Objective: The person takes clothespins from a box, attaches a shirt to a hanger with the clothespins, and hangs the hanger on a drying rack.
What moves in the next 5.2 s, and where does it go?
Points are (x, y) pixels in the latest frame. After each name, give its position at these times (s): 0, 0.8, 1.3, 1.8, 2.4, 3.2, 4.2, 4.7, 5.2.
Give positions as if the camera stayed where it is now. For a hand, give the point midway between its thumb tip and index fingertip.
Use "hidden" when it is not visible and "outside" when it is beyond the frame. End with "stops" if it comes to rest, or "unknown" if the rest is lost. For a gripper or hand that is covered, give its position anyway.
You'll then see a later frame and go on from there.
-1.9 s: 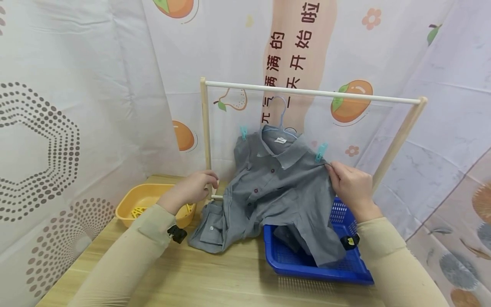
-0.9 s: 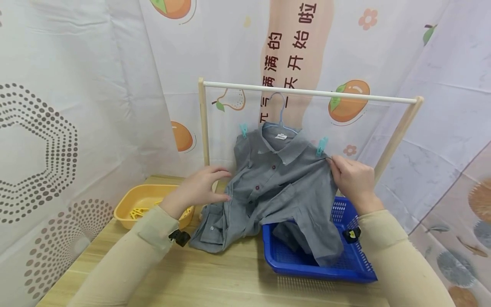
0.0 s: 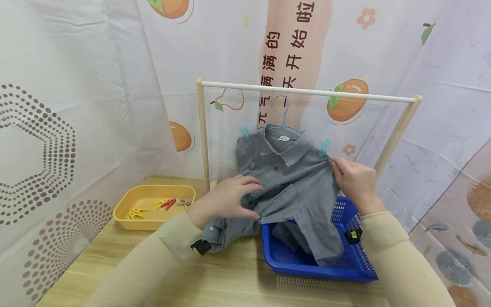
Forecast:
left hand: (260, 205) (285, 226) (287, 238) (287, 236) (288, 234) (290, 235) (283, 242) (286, 244) (288, 236)

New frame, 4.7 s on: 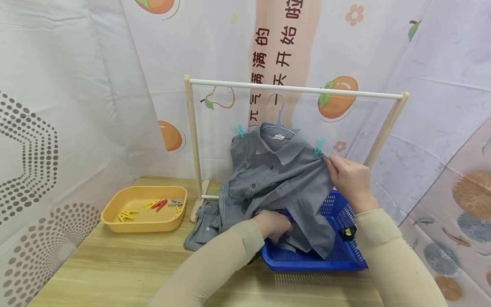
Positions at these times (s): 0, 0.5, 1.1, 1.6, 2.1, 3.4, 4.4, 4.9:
left hand: (278, 242) (281, 235) (286, 231) (293, 231) (293, 219) (271, 196) (222, 191) (199, 195)

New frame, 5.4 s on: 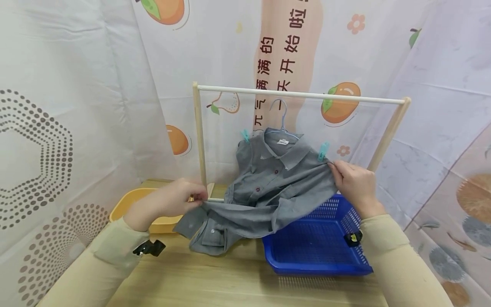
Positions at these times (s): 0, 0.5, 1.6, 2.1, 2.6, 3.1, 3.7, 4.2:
left hand: (199, 205) (202, 224) (203, 215) (200, 192) (194, 167) (191, 146) (191, 137) (192, 137)

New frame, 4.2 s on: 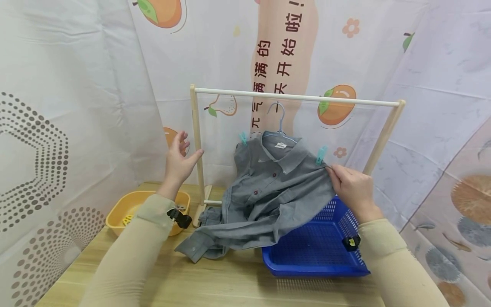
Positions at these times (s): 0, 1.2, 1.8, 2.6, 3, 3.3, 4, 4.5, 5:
gray button-up shirt: (270, 197) (271, 198) (268, 197) (265, 187) (261, 180) (258, 178) (249, 179) stops
light blue hanger with teal clothespins: (281, 131) (281, 133) (276, 131) (274, 108) (270, 100) (261, 99) (249, 104) (249, 108) (247, 111)
left hand: (190, 139) (195, 149) stops
right hand: (332, 171) (333, 173) (331, 172) (332, 153) (326, 144) (317, 142) (301, 148) (296, 152) (290, 152)

